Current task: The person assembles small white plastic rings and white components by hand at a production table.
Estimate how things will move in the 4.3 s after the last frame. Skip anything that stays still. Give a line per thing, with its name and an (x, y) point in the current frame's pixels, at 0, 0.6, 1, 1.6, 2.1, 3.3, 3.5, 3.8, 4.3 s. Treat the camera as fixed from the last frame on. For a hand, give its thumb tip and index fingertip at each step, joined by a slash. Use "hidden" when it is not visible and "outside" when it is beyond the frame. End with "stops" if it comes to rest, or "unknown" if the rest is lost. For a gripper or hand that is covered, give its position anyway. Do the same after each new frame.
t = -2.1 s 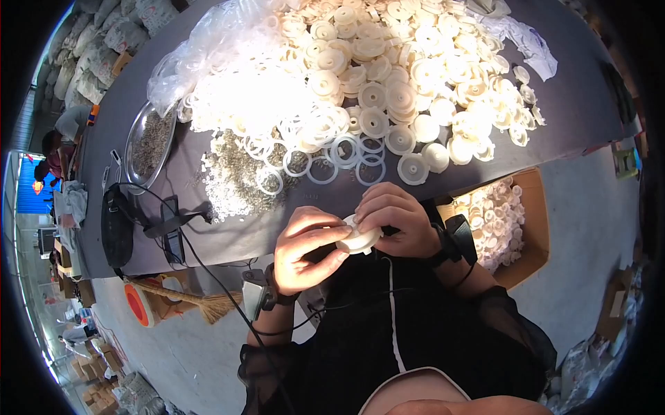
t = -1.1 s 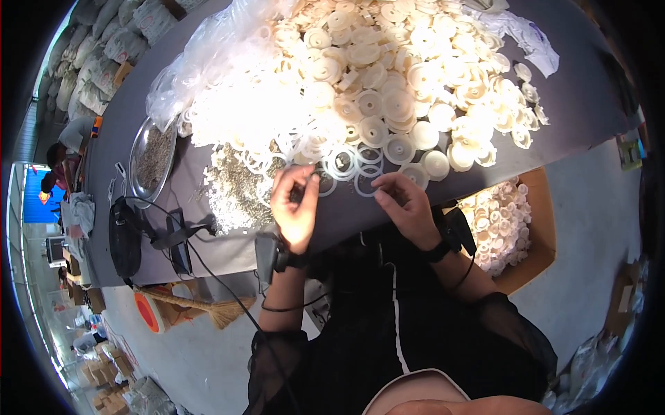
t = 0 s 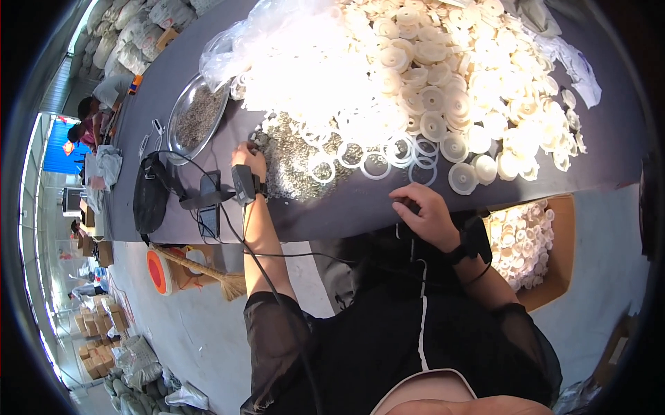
white round plastic cap: hidden hidden hidden hidden hidden (365, 86) (364, 110) (415, 165) (408, 179)
small white plastic pin: hidden (373, 199) (386, 196) (392, 197) (397, 195) (430, 172) (426, 169) (418, 181) (409, 193)
small metal spring: hidden hidden (376, 195) (384, 195) (392, 193) hidden hidden hidden hidden
left hand: (254, 151)/(251, 147) (375, 206)/(370, 193) (368, 201)/(369, 191) (378, 201)/(380, 191) (385, 199)/(388, 190) (370, 84)/(364, 75) (381, 103)/(375, 102) (402, 171)/(392, 166) (395, 189)/(386, 184)
right hand: (398, 206)/(396, 197) (383, 204)/(373, 193) (394, 197)/(388, 192) (401, 195)/(395, 195) (408, 191)/(403, 193) (436, 176)/(428, 166) (429, 175)/(426, 163) (422, 187)/(419, 181) (415, 194)/(412, 189)

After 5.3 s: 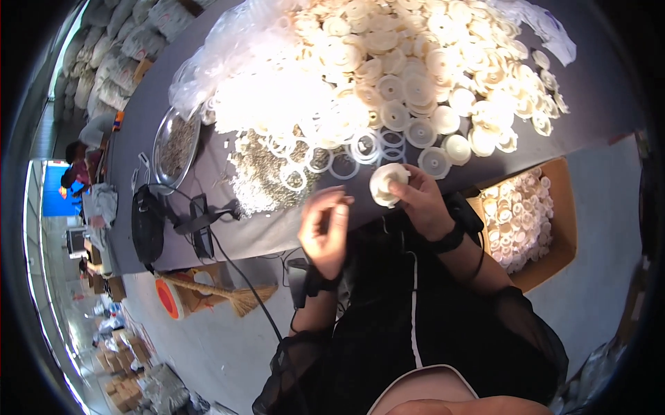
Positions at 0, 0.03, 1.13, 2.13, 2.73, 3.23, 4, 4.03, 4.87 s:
white round plastic cap: (389, 185) (390, 183) (357, 211) (354, 234) (360, 237) (363, 235) (367, 229) (366, 228) hidden
left hand: (335, 207)/(331, 199) (320, 205)/(317, 198) (273, 212)/(270, 211) (348, 248)/(345, 213) (356, 256)/(354, 231) (356, 246)/(351, 212) (365, 241)/(353, 222) (363, 235)/(353, 220) (354, 143)/(355, 135)
right hand: (390, 185)/(383, 173) (391, 181)/(383, 172) (360, 212)/(356, 203) (365, 231)/(361, 224) (371, 235)/(365, 229) (370, 235)/(367, 225) (370, 231)/(373, 219) (370, 230)/(374, 217) (385, 200)/(379, 186)

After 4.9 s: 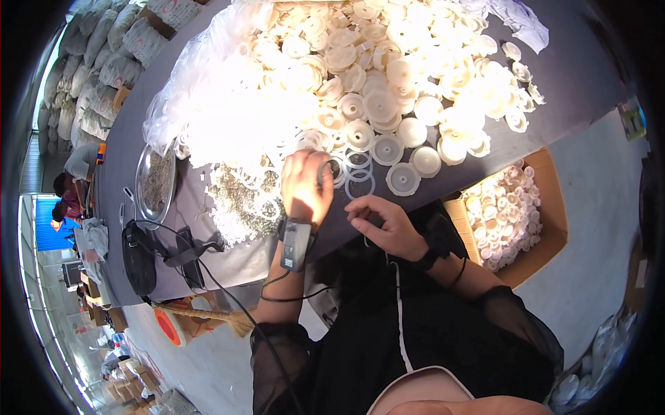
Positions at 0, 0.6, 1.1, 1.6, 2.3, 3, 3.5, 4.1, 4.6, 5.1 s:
small white plastic pin: hidden hidden hidden hidden (362, 199) (367, 194) (359, 201) (364, 205) (360, 216) (361, 215)
small metal spring: hidden hidden hidden hidden (349, 203) (352, 187) (354, 196) (358, 202) (354, 208) (355, 207)
left hand: (323, 168)/(323, 160) (277, 237)/(272, 235) (281, 227)/(276, 223) (212, 196)/(208, 185) (345, 207)/(344, 202) (351, 193)/(349, 185) (352, 207)/(347, 182) (353, 211)/(328, 173) (348, 214)/(320, 177) (349, 212)/(337, 189)
right hand: (357, 222)/(350, 209) (345, 228)/(343, 219) (348, 227)/(345, 220) (348, 225)/(346, 220) (367, 203)/(359, 193) (373, 197)/(369, 191) (365, 203)/(361, 195) (370, 209)/(367, 197) (364, 223)/(360, 207) (365, 220)/(363, 208)

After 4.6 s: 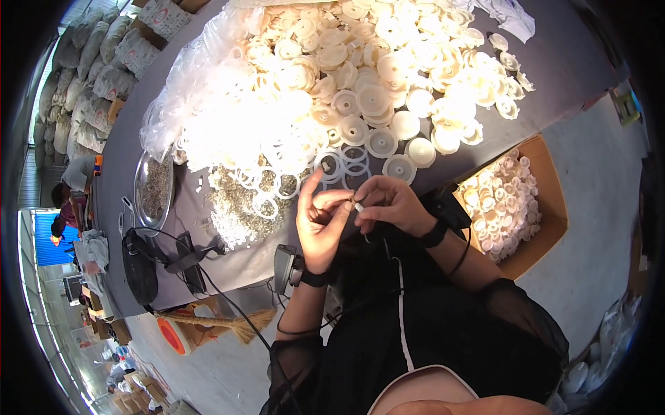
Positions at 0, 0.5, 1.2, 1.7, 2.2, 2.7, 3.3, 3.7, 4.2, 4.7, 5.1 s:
white round plastic cap: hidden hidden hidden hidden (311, 76) (356, 175) (356, 184) (357, 195) (362, 210) (334, 230) (343, 216)
small white plastic pin: (359, 207) (361, 207) (363, 210) (378, 179) (390, 172) (361, 185) (355, 195) hidden hidden hidden hidden
left hand: (347, 206)/(318, 170) (348, 205)/(335, 182) (353, 210)/(347, 189) (344, 104)/(343, 85) (322, 90)/(317, 75) (340, 184)/(336, 173) (341, 201)/(331, 181) (342, 213)/(336, 191) (349, 229)/(342, 209) (318, 242)/(313, 229) (294, 208)/(286, 209)
right hand: (364, 214)/(359, 199) (364, 212)/(362, 200) (370, 217)/(375, 211) (382, 183)/(375, 173) (394, 177)/(385, 164) (369, 188)/(360, 178) (365, 200)/(357, 192) (368, 195)/(373, 167) (360, 215)/(357, 195) (335, 231)/(331, 220) (344, 215)/(335, 206)

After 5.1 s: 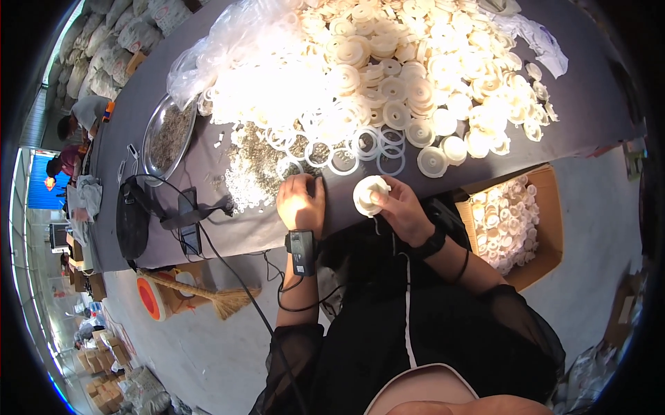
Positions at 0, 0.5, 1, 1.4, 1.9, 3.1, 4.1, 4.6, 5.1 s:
white round plastic cap: (371, 195) (373, 200) (359, 219) (359, 237) (361, 231) (372, 236) hidden hidden hidden
left hand: (318, 180)/(309, 180) (252, 208)/(249, 206) (267, 206)/(265, 207) (343, 227)/(346, 220) (348, 235)/(353, 222) (362, 245)/(363, 227) (359, 175)/(361, 164) (364, 147)/(360, 141) (382, 180)/(381, 170)
right hand: (373, 193)/(364, 184) (376, 199)/(369, 189) (366, 217)/(364, 204) (367, 234)/(362, 225) (370, 232)/(366, 220) (380, 229)/(379, 222) (381, 183)/(379, 168) (380, 185)/(379, 174) (389, 175)/(381, 165)

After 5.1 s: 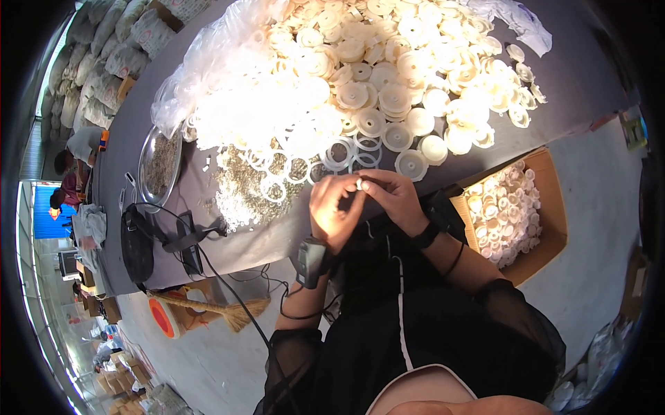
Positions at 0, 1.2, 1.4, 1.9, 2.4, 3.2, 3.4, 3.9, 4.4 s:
white round plastic cap: hidden hidden hidden (338, 80) (338, 142) (349, 193) (349, 193) (353, 203) (356, 205)
small white plastic pin: (361, 184) (359, 188) (362, 182) (370, 183) (377, 175) (352, 201) hidden hidden hidden
left hand: (360, 191)/(357, 181) (350, 191)/(350, 183) (353, 184)/(352, 176) (343, 84)/(337, 73) (331, 163)/(337, 149) (346, 197)/(340, 183) (346, 200)/(339, 185) (349, 214)/(341, 197) (303, 223)/(298, 217)
right hand: (366, 184)/(359, 174) (368, 183)/(360, 182) (371, 182)/(362, 177) (378, 184)/(372, 178) (384, 180)/(378, 172) (357, 203)/(353, 197) (358, 204)/(354, 198) (359, 210)/(358, 190) (358, 207)/(351, 195)

